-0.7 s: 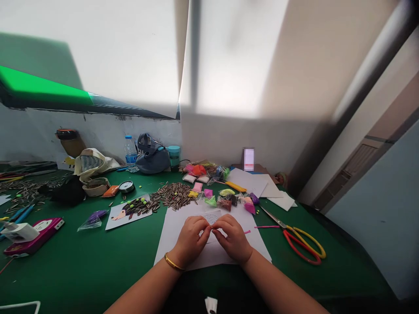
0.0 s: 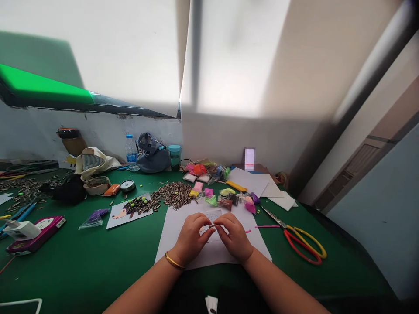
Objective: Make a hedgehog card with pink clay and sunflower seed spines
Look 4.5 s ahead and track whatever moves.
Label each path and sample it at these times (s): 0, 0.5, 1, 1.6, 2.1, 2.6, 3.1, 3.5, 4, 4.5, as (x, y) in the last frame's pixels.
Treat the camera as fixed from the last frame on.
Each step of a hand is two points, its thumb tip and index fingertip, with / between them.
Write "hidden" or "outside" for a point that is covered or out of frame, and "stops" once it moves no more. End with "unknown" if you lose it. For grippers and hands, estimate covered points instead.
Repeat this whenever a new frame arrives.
brown clay strip: (213, 226) (213, 226) (214, 225) (214, 225) (211, 232) (210, 233) stops
left hand: (214, 228)/(211, 227) (213, 227)/(210, 229) (212, 226)/(210, 231) (213, 228)/(210, 230) (201, 243)/(203, 242) (202, 245)/(209, 238) (204, 243)/(209, 240) (204, 244)/(209, 240) (203, 243)/(210, 238) (204, 243)/(206, 242)
right hand: (217, 226)/(213, 225) (218, 225)/(213, 225) (218, 225)/(214, 224) (219, 224)/(216, 225) (215, 226)/(211, 227) (212, 230)/(209, 231) (216, 228)/(209, 227) (217, 234)/(209, 232) stops

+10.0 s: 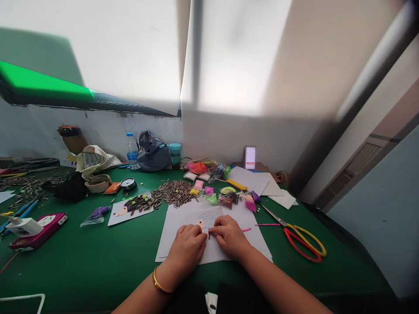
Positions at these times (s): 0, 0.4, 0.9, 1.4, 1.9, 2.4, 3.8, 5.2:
pink plastic clay knife: (246, 229) (246, 229) (246, 229) (246, 229) (246, 229) (246, 229) (240, 233) (214, 232)
right hand: (220, 234)/(208, 232) (219, 233)/(207, 232) (221, 233)/(208, 229) (219, 234)/(208, 233) (219, 235)/(207, 232) (219, 235)/(207, 235) (248, 231)/(245, 232) (217, 231)/(216, 234)

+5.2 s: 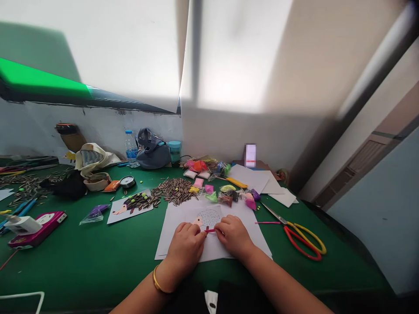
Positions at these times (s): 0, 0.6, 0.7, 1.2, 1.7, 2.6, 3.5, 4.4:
short brown clay piece: hidden hidden hidden (203, 233) hidden hidden (200, 223) (201, 231)
pink plastic clay knife: (213, 230) (213, 231) (214, 229) (214, 228) (217, 221) (217, 221) (225, 212) hidden
left hand: (203, 238)/(205, 237) (203, 239)/(201, 239) (204, 240)/(201, 239) (202, 232)/(202, 235) (205, 235)/(209, 234) (200, 232)/(208, 225) (198, 227)/(202, 223) (199, 229)/(201, 212)
right hand: (217, 229)/(215, 232) (217, 229)/(214, 233) (218, 228)/(215, 232) (218, 225)/(216, 229) (220, 220)/(220, 226) (220, 221)/(220, 225) (231, 214)/(226, 210) (223, 223)/(216, 218)

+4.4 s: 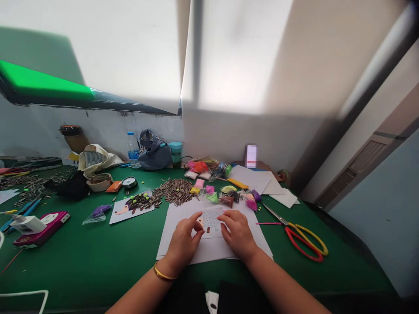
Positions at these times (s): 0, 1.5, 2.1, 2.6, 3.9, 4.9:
short brown clay piece: (202, 231) (216, 231) (211, 229) stops
left hand: (200, 229)/(202, 213) (210, 243)/(206, 243) (208, 242)/(206, 245) (211, 245)/(213, 232) (210, 245)/(212, 233) (209, 245)/(208, 239)
right hand: (224, 223)/(217, 219) (220, 230)/(216, 231) (214, 228)/(211, 228) (220, 227)/(211, 225) (224, 231)/(212, 228) (222, 235)/(210, 233)

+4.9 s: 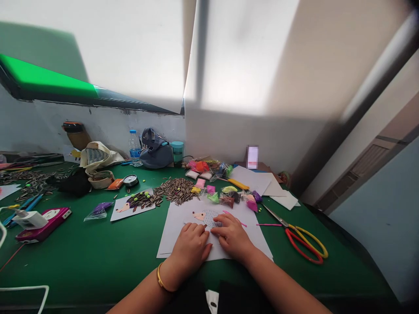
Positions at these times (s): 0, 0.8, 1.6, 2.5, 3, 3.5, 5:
left hand: (209, 244)/(208, 239) (209, 244)/(208, 238) (211, 244)/(212, 231) (208, 243)/(207, 240) (212, 250)/(211, 246) (212, 250)/(214, 243) (212, 249)/(213, 244)
right hand: (222, 235)/(210, 233) (222, 234)/(210, 232) (223, 233)/(212, 230) (223, 234)/(211, 229) (229, 227)/(221, 211) (225, 234)/(213, 229) (224, 234)/(212, 228)

